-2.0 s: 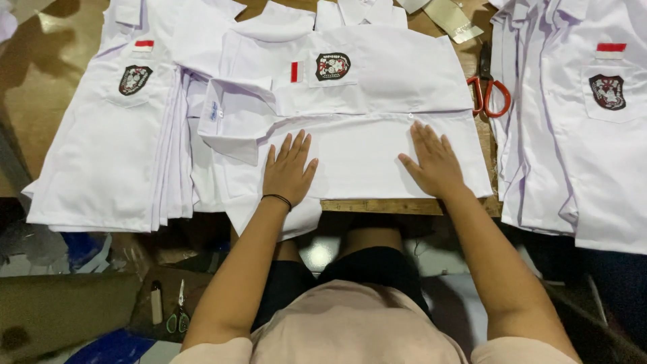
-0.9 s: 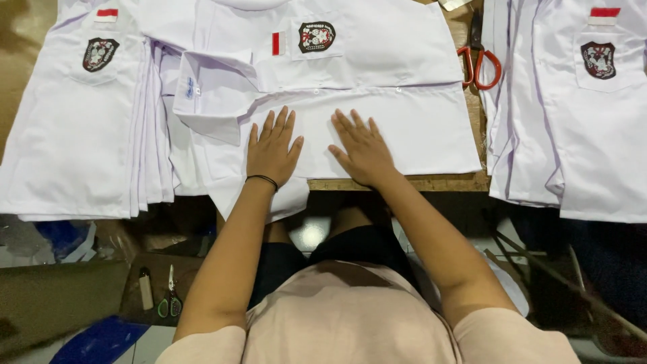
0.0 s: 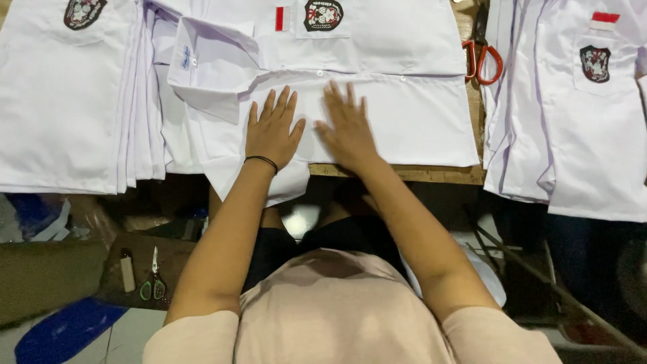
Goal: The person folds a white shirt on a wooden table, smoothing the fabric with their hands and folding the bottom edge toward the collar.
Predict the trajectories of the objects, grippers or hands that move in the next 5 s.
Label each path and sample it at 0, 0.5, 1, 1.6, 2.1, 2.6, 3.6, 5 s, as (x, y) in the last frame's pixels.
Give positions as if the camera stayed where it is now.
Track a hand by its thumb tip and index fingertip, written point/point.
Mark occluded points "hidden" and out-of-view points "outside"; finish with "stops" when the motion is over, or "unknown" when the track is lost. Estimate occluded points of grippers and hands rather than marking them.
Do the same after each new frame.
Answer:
white school shirt with badge: (332, 74) (328, 76) (327, 76) (330, 77) (331, 77) (336, 78) (346, 80) (356, 81)
right hand: (315, 122)/(325, 89) (345, 129)/(353, 102) (421, 129)/(437, 106) (298, 128)/(299, 102) (389, 115)/(402, 92) (430, 108)/(450, 90) (413, 114)/(425, 94) (362, 126)/(363, 102)

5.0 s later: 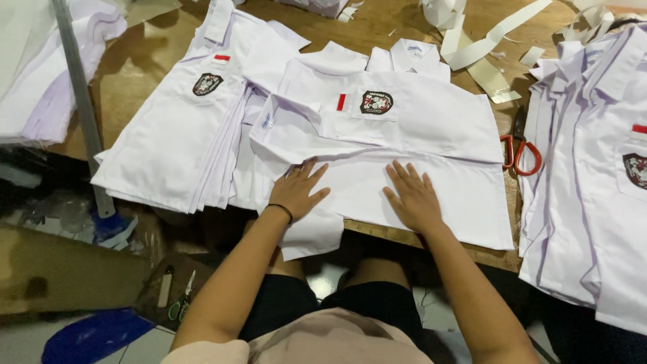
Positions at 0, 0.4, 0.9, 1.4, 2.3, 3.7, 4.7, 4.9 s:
white school shirt with badge: (382, 151) (388, 147) (388, 143) (388, 142) (382, 139) (377, 136) (380, 126) (386, 127)
left hand: (327, 190)/(323, 168) (314, 178)/(305, 159) (323, 176)/(317, 157) (333, 190)/(337, 166) (324, 183)/(329, 158) (317, 181)/(310, 160) (313, 160)/(305, 139) (313, 161)/(305, 140)
right hand: (383, 187)/(387, 169) (448, 193)/(453, 174) (409, 184)/(421, 160) (365, 190)/(368, 169) (452, 185)/(462, 165) (406, 180)/(411, 164) (408, 166)/(415, 151) (449, 168)/(459, 155)

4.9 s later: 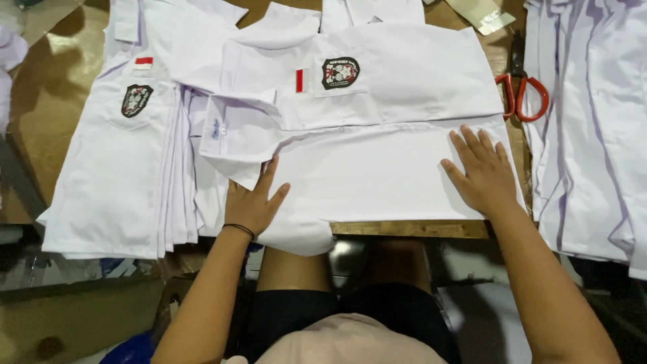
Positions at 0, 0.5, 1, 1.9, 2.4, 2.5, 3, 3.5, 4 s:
white school shirt with badge: (361, 126) (360, 128) (353, 129) (371, 137) (375, 131) stops
left hand: (286, 187)/(272, 160) (282, 186)/(265, 159) (278, 190)/(263, 173) (293, 184)/(290, 153) (293, 147)/(295, 144) (292, 144)/(296, 145) (291, 135)/(293, 140) (290, 140)/(293, 144) (292, 133)/(297, 134)
right hand: (443, 160)/(453, 138) (446, 157)/(464, 132) (387, 173)/(397, 145) (311, 129)/(311, 116) (309, 121)/(311, 116) (303, 122)/(307, 113) (295, 130)/(298, 127) (295, 131)/(300, 133) (296, 135)/(299, 136)

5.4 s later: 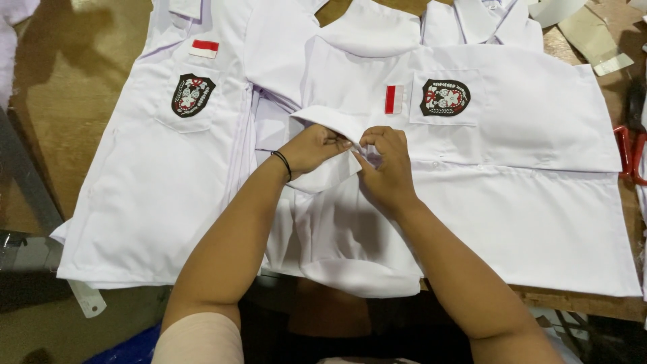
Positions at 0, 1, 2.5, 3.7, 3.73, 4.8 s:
left hand: (357, 143)/(360, 139) (361, 147)/(360, 133) (346, 137)/(347, 138) (347, 143)/(356, 130) stops
right hand: (352, 150)/(363, 151) (359, 148)/(363, 146) (356, 149)/(362, 142) (358, 145)/(358, 146) (358, 146)/(359, 146) (365, 146)/(363, 153)

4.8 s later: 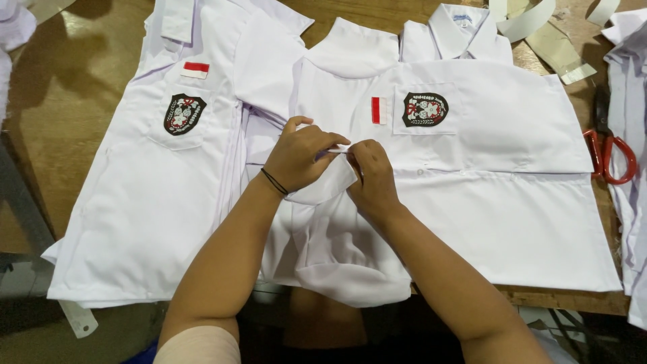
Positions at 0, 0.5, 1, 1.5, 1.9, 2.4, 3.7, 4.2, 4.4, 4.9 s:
left hand: (336, 154)/(344, 143) (336, 153)/(336, 150) (337, 153)/(339, 148) (334, 150)/(341, 146) (332, 156)/(341, 154) (336, 163)/(338, 157) (338, 159)/(341, 160) (338, 159)/(343, 156) (340, 158)/(349, 158) (336, 150)/(354, 153)
right hand: (350, 156)/(349, 163) (348, 157)/(349, 160) (349, 154)/(350, 158) (347, 159)/(353, 153) (346, 162)/(362, 143) (341, 163)/(366, 140) (347, 162)/(345, 161) stops

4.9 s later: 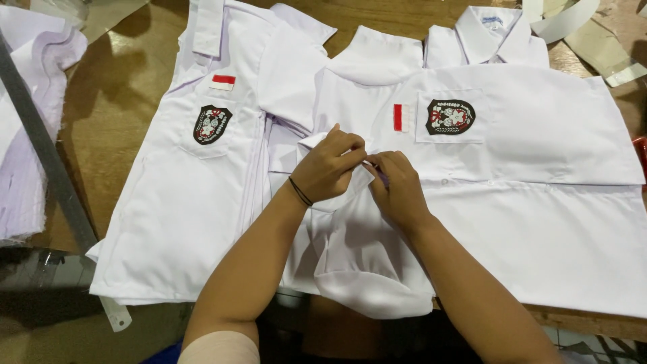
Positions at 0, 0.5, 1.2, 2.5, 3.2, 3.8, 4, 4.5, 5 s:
left hand: (354, 153)/(371, 156) (351, 154)/(361, 163) (358, 161)/(354, 163) (349, 169)/(351, 161) (354, 167)/(353, 158) (352, 165)/(349, 160) (348, 171)/(344, 163) (340, 176)/(349, 162) (334, 176)/(340, 162)
right hand: (366, 164)/(367, 162) (364, 164)/(366, 166) (365, 165)/(367, 171) (360, 170)/(355, 171) (362, 174)/(362, 172) (362, 172)/(361, 168) (362, 167)/(360, 169) (359, 184)/(361, 180) (396, 188)/(392, 171)

